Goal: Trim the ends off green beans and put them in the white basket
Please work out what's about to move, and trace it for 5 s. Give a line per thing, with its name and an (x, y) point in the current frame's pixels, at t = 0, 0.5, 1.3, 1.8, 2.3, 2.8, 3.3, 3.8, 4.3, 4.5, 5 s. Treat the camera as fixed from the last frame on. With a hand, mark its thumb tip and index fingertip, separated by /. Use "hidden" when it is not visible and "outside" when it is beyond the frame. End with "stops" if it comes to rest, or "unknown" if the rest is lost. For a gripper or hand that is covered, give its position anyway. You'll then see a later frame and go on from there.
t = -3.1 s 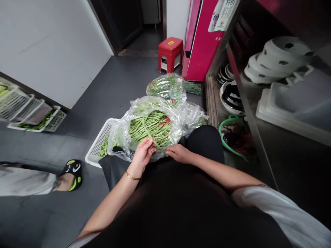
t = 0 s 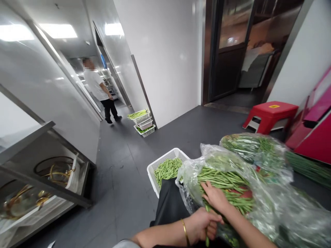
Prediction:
bunch of green bean pieces: (208, 224) (210, 213) (203, 201) (223, 192) (207, 185) (217, 193) (226, 210) (223, 209) (222, 204) (216, 197) (222, 221)
left hand: (221, 218)/(221, 223) (215, 198)/(221, 208) (216, 199)/(216, 197) (237, 203)/(230, 201) (213, 179)/(213, 181) (222, 189)/(222, 191) (233, 204)/(235, 214) (224, 196)/(222, 200) (234, 210)/(226, 202) (229, 198)/(222, 195) (238, 233)/(231, 236)
right hand: (206, 192)/(201, 184) (228, 196)/(226, 198) (226, 184)/(228, 184) (235, 178)/(235, 181) (236, 208)/(238, 214) (267, 200)/(260, 210) (242, 183)/(242, 189) (244, 212)/(241, 212) (230, 211)/(232, 214) (222, 213)/(228, 221) (236, 233)/(237, 235)

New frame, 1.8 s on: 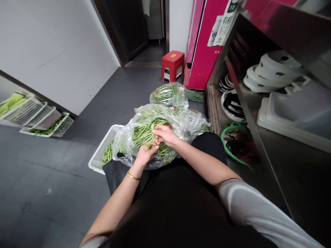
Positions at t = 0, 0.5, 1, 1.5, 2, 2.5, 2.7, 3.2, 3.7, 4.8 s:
bunch of green bean pieces: (149, 145) (138, 149) (146, 150) (152, 158) (151, 158) (151, 154) (146, 153) (155, 165) (151, 156) (148, 156)
left hand: (159, 146)/(156, 148) (140, 141)/(141, 142) (148, 143)/(150, 145) (155, 150)/(159, 155) (153, 147)/(153, 151) (158, 153)/(154, 150) (154, 147)/(151, 147) (164, 164)/(161, 169) (159, 157)/(154, 150) (149, 149)/(150, 150)
right hand: (152, 130)/(155, 131) (161, 149)/(164, 151) (169, 132)/(170, 141) (156, 131)/(159, 134) (159, 151)/(159, 152) (157, 155)/(159, 156) (154, 159)/(159, 161) (163, 165)/(166, 164) (157, 143)/(161, 152) (172, 145)/(171, 150)

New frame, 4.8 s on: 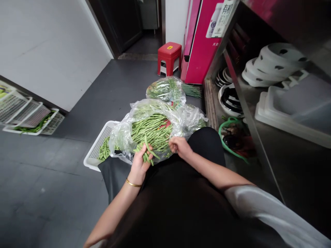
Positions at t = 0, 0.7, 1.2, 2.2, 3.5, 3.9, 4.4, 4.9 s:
bunch of green bean pieces: (146, 152) (155, 160) (152, 162) (155, 155) (151, 155) (154, 162) (152, 160) (155, 160)
left hand: (148, 145)/(149, 147) (161, 156)/(162, 159) (157, 150)/(156, 155) (164, 162)/(159, 160) (154, 145)/(153, 145) (161, 158)/(163, 158) (155, 149)/(155, 151) (163, 156)/(161, 154)
right hand: (171, 141)/(170, 146) (162, 137)/(167, 139) (160, 160)/(165, 157) (164, 155)/(164, 155) (162, 147)/(164, 152) (159, 143)/(162, 147) (156, 160)/(161, 162) (163, 159)/(167, 159)

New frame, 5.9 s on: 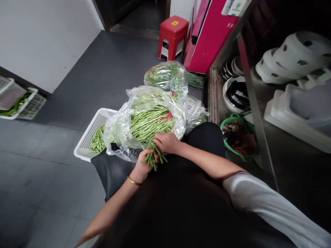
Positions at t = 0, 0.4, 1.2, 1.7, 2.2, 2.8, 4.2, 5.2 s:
bunch of green bean pieces: (154, 156) (152, 159) (151, 154) (152, 154) (156, 159) (152, 156) (126, 170) hidden
left hand: (154, 150)/(156, 150) (159, 156)/(159, 153) (156, 145)/(156, 146) (157, 145)/(157, 146) (164, 157)/(165, 154) (156, 147)/(155, 150) (140, 169)/(137, 161) (156, 144)/(159, 146)
right hand: (155, 137)/(158, 138) (164, 112)/(165, 110) (171, 149)/(175, 155) (173, 135)/(173, 143) (165, 137)/(167, 138) (165, 157)/(166, 156) (170, 169)/(174, 171) (164, 155)/(167, 157)

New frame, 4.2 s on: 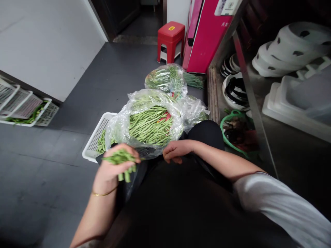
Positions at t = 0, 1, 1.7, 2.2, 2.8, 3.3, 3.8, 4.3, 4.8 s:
bunch of green bean pieces: hidden (157, 150) (151, 142) (159, 140) (155, 147) (152, 147) (152, 151) (145, 146) (153, 150)
left hand: (135, 162)/(132, 155) (152, 142)/(156, 143) (158, 154)/(158, 155) (156, 147)/(160, 151) (159, 146)/(156, 151) (159, 147)/(156, 150) (154, 152)/(153, 154) (150, 140)/(153, 141) (153, 139)/(156, 141)
right hand: (166, 164)/(171, 166) (161, 152)/(165, 154) (156, 135)/(155, 141) (161, 124)/(162, 127) (157, 147)/(161, 148) (156, 157)/(164, 156) (154, 142)/(160, 147) (161, 129)/(163, 128) (156, 153)/(160, 158)

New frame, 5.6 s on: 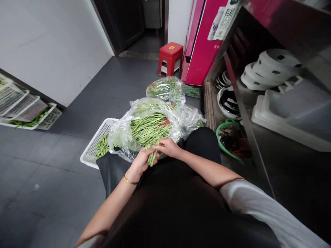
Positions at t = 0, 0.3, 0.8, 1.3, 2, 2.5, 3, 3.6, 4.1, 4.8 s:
bunch of green bean pieces: (153, 155) (150, 148) (153, 153) (144, 155) (149, 149) (154, 160) (150, 155) (153, 159) (148, 152) (152, 150)
left hand: (157, 148)/(157, 150) (155, 148)/(152, 152) (160, 154)/(156, 155) (148, 152)/(149, 150) (158, 145)/(157, 145) (162, 160)/(165, 160) (156, 148)/(156, 148) (160, 156)/(161, 158) (153, 149)/(154, 148) (160, 149)/(157, 149)
right hand: (153, 147)/(156, 149) (155, 147)/(161, 154) (157, 151)/(162, 150) (159, 142)/(162, 139) (161, 156)/(163, 156) (159, 141)/(159, 143) (152, 152)/(154, 152) (159, 149)/(160, 150) (151, 124)/(152, 122) (169, 165)/(169, 163)

